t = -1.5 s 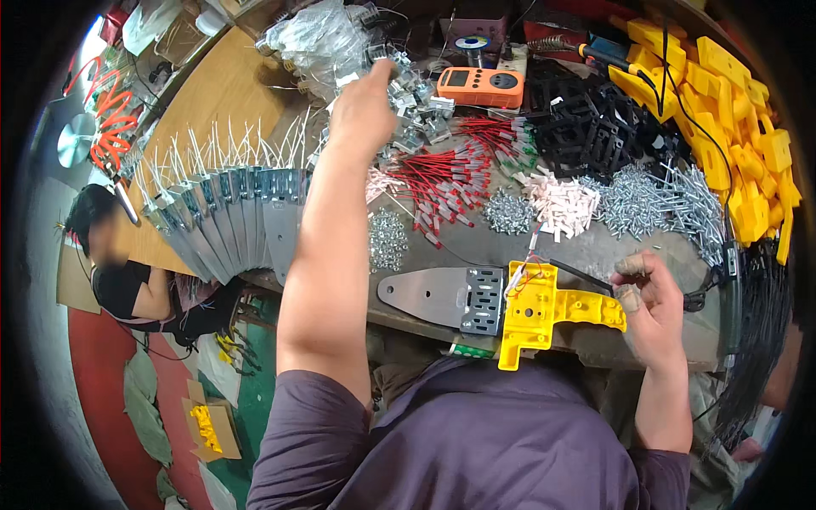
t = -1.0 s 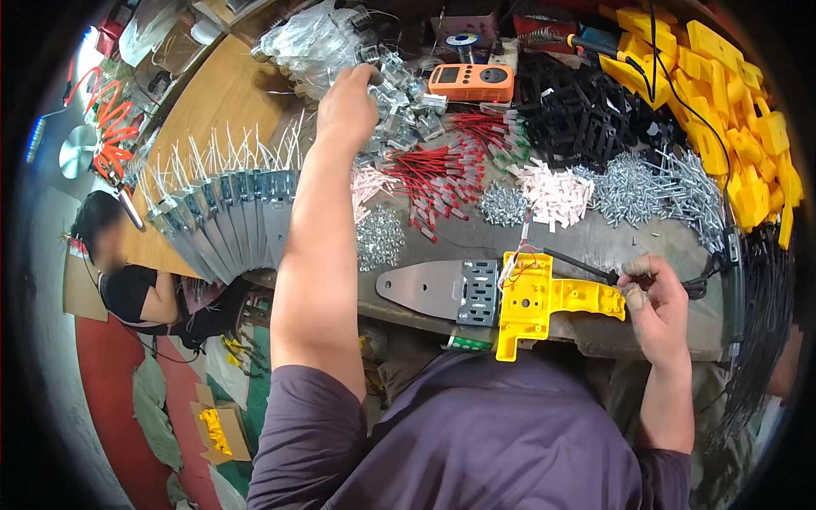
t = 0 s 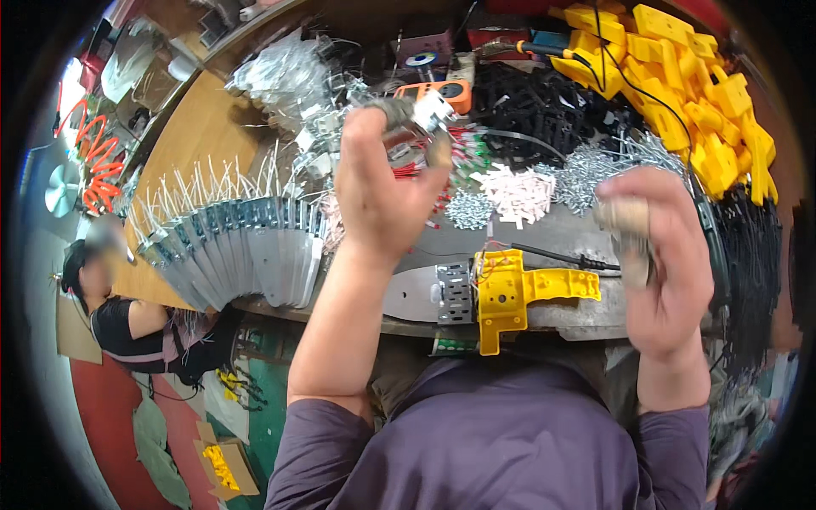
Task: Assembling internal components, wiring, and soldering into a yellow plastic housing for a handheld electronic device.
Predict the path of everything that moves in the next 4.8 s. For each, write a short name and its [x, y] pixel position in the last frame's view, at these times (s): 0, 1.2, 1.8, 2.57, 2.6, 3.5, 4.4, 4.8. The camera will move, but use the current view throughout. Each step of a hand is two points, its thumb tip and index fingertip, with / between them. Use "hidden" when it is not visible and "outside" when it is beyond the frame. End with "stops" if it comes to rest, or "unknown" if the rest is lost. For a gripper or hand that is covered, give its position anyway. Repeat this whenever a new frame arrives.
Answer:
white and metal thermostat with probe wire: [430, 112] [557, 231] [582, 243] hidden hidden hidden hidden hidden
left hand: [441, 144]/[393, 107] [525, 212]/[544, 206] [565, 283]/[551, 231] [544, 282]/[540, 273] [547, 277]/[543, 268] [460, 336]/[469, 325] [456, 332]/[444, 251] [459, 332]/[448, 251]
right hand: [614, 237]/[610, 210] [591, 248]/[555, 210] [587, 263]/[584, 215] [589, 306]/[582, 263] [588, 301]/[575, 262] [608, 325]/[560, 323] [595, 287]/[563, 273] [597, 291]/[567, 276]

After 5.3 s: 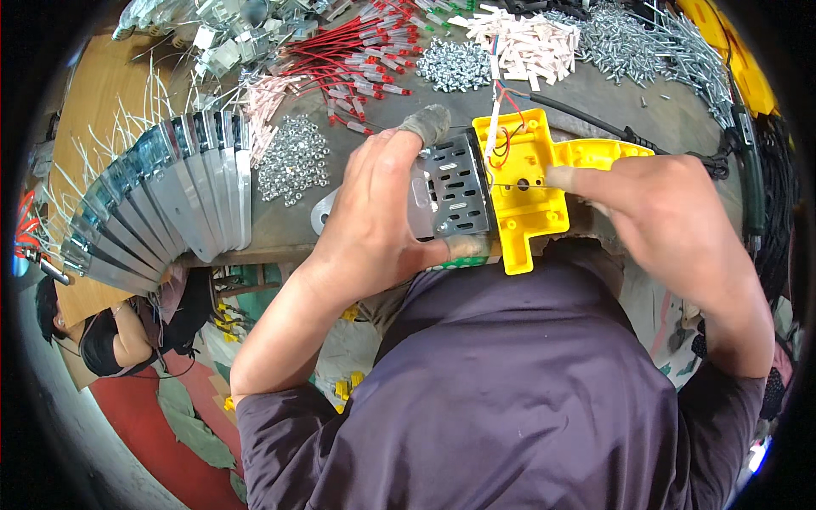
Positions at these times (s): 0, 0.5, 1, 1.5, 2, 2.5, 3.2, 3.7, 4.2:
yellow plastic housing with metal heating plate: [515, 185] [520, 205] [524, 202] [527, 173] [529, 164] [514, 181] [504, 170] [503, 172] [508, 178]
white and metal thermostat with probe wire: hidden hidden [540, 254] [562, 274] [581, 293] [558, 255] [528, 206] [526, 201] [533, 197]
left hand: [459, 241]/[430, 128] [508, 249]/[519, 170] [477, 245]/[518, 184] [491, 248]/[546, 200] [503, 237]/[545, 192] [494, 274]/[529, 225] [488, 287]/[494, 288] [497, 282]/[508, 296] [497, 286]/[515, 293]
right hand: [627, 201]/[583, 175] [605, 218]/[563, 186] [559, 280]/[538, 240] [539, 276]/[543, 255] [571, 318]/[582, 265] [594, 263]/[569, 226] [560, 213]/[537, 183] [560, 212]/[536, 180] [568, 211]/[549, 180]

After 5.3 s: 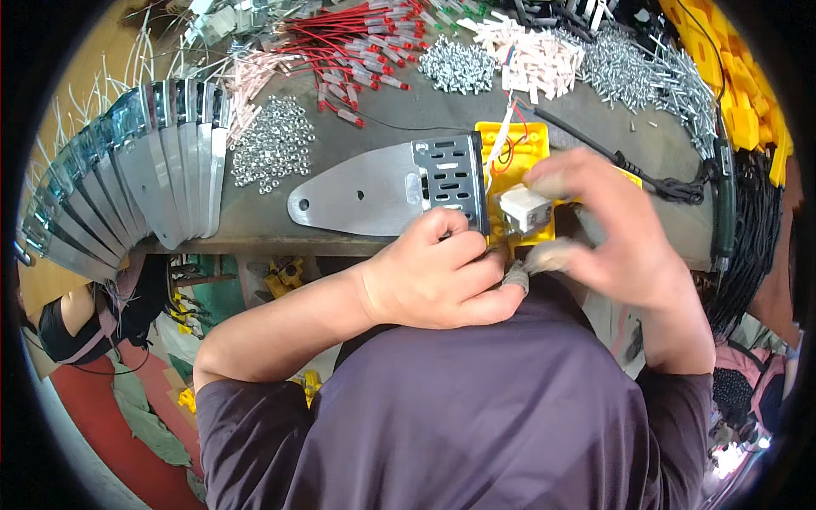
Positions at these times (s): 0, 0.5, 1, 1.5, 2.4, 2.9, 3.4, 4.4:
yellow plastic housing with metal heating plate: [500, 176] [503, 173] [524, 183] [538, 184] [536, 188] [540, 185] [529, 182] [510, 179]
thin solder wire: [408, 127] [408, 127] [408, 127] [408, 127] [408, 127] [408, 127] [408, 127] [403, 32]
left hand: [481, 284]/[496, 293] [478, 281]/[488, 279] [498, 246]/[517, 163] [505, 257]/[517, 169] [489, 242]/[514, 181] [490, 238]/[517, 177] [479, 239]/[495, 193] [349, 31]/outside
right hand: [553, 227]/[541, 190] [561, 171]/[558, 134] [531, 170]/[528, 154] [535, 129]/[536, 106] [529, 122]/[536, 88] [525, 123]/[532, 103] [558, 149]/[548, 124] [499, 55]/[490, 48]

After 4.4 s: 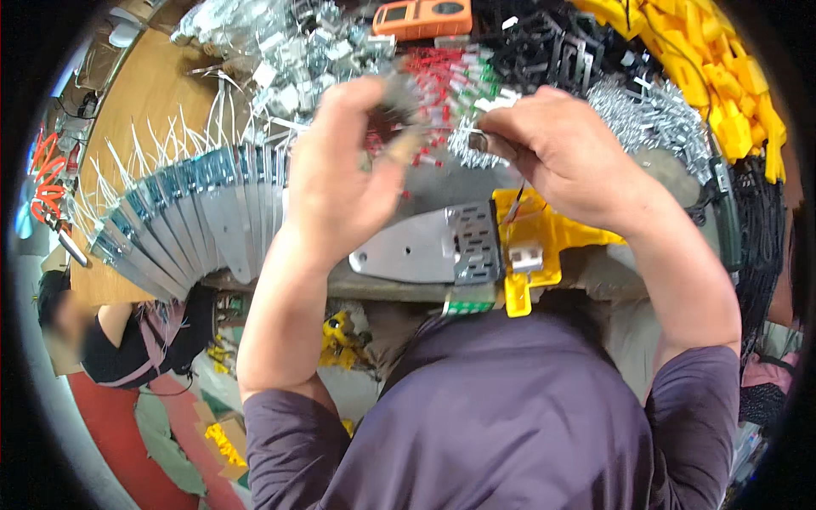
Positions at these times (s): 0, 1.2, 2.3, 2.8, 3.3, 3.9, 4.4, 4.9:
black and yellow soldering iron: hidden [632, 178] [614, 180] [610, 178] [614, 178] [614, 180] stops
thin solder wire: [440, 129] [455, 239] [477, 232] [480, 232] hidden hidden [425, 191] [425, 191]
left hand: [404, 132]/[391, 86] [409, 218]/[390, 198] [439, 214]/[427, 193] [443, 216]/[434, 201] [481, 215]/[484, 179] [499, 212]/[503, 162] [487, 224]/[509, 180] [491, 225]/[521, 187]
right hand: [507, 144]/[501, 139] [684, 115]/[664, 110] [665, 114]/[644, 119] [659, 113]/[638, 120] [665, 117]/[637, 114] [665, 121]/[642, 124] [667, 109]/[642, 103] [668, 127]/[643, 127]

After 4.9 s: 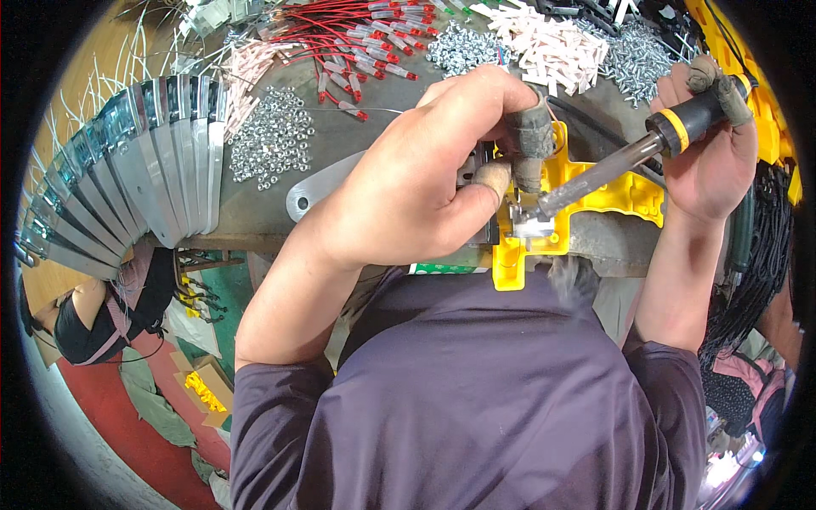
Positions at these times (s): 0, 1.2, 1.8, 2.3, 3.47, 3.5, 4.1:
yellow plastic housing with metal heating plate: [523, 194] [535, 189] [537, 188] [538, 186] [540, 189] [541, 189] [529, 187]
black and yellow soldering iron: [654, 140] [713, 74] [713, 58] [703, 49] [696, 51] stops
left hand: [478, 163]/[530, 116] [480, 183]/[523, 127] [458, 172]/[507, 136] [467, 178]/[509, 139] [459, 174]/[508, 134] [460, 175]/[509, 133] [491, 173]/[495, 123]
right hand: [729, 99]/[699, 85] [767, 123]/[747, 103] [764, 115]/[743, 89] [759, 108]/[739, 84] stops

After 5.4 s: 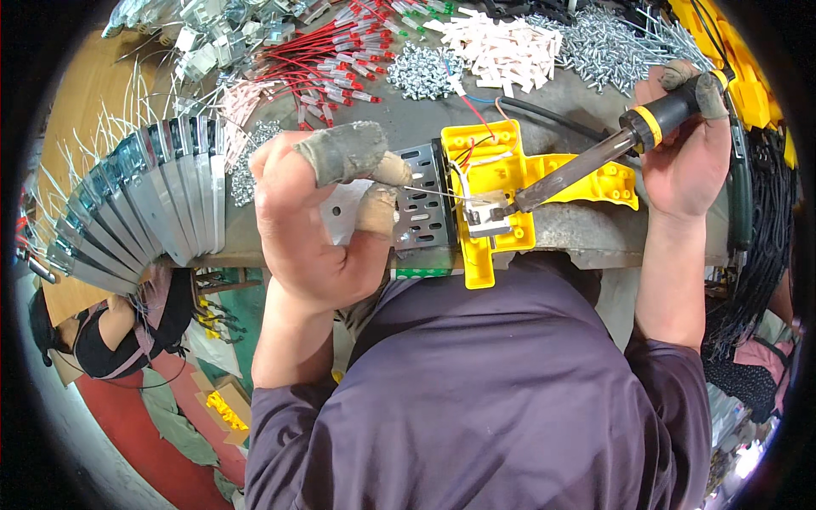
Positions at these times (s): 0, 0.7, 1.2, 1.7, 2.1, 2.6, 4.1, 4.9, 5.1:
yellow plastic housing with metal heating plate: [479, 189] [479, 189] [479, 189] [479, 189] [479, 189] [479, 189] [506, 204] [512, 200] [513, 200]
white and metal thermostat with probe wire: [487, 215] [487, 215] [487, 215] [487, 215] [487, 215] [487, 215] [503, 223] stops
black and yellow soldering iron: [630, 136] [627, 139] [627, 138] [626, 136] [632, 141] [631, 144] [672, 134] [680, 68] [678, 66]
thin solder wire: [433, 193] [437, 197] [377, 123] [373, 125] [369, 127] [365, 129] [365, 129] hidden hidden
left hand: [385, 195]/[372, 150] [397, 196]/[381, 152] [342, 112]/[340, 68] [473, 78]/[461, 27] [465, 176]/[460, 103] [466, 177]/[487, 114] [471, 193]/[528, 136] [465, 195]/[524, 134] [466, 196]/[522, 132]
right hand: [707, 88]/[673, 75] [713, 94]/[674, 83] [710, 95]/[675, 85] [705, 98]/[674, 85] [718, 101]/[680, 86] [720, 102]/[684, 91] [745, 123]/[718, 94] [746, 105]/[726, 87] [746, 105]/[725, 86]

